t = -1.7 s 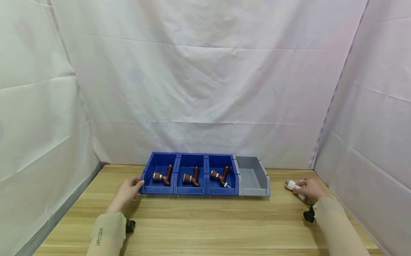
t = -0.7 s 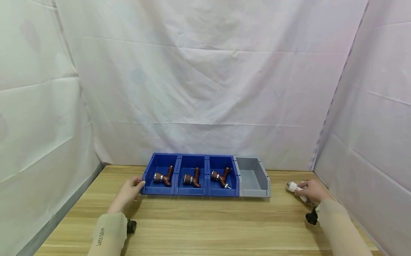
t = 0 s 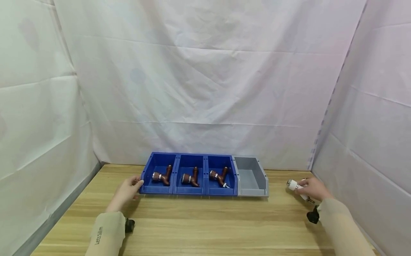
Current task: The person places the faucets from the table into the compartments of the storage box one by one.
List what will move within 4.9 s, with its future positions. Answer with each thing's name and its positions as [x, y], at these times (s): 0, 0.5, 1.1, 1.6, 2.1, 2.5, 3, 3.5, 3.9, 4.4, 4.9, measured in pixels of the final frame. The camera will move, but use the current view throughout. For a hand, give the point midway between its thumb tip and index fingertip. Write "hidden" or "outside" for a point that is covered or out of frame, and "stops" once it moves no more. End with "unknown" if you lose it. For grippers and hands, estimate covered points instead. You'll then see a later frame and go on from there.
white faucet: [299, 188] [298, 186] [297, 184] [296, 182] stops
right hand: [298, 191] [297, 189] [296, 187] [294, 184] stops

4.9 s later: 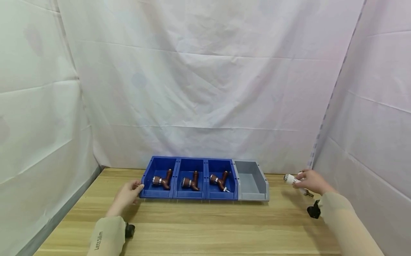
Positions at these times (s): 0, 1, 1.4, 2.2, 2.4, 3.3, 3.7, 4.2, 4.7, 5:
white faucet: [297, 182] [296, 178] [296, 177] [295, 176] [294, 175] [290, 175] [290, 174] [287, 173] [285, 173] [284, 172]
right hand: [296, 185] [295, 181] [294, 180] [294, 179] [293, 178] [288, 177] [288, 177] [285, 176] [283, 175] [282, 175]

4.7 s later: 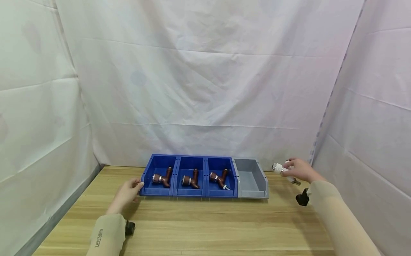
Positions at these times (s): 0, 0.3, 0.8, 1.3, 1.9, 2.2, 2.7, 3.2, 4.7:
white faucet: [284, 171] [284, 170] [283, 170] [280, 169] [276, 169] [273, 168] [270, 168] [265, 168] [255, 170]
right hand: [283, 173] [281, 173] [280, 172] [278, 172] [274, 171] [272, 171] [268, 170] [263, 171] [253, 173]

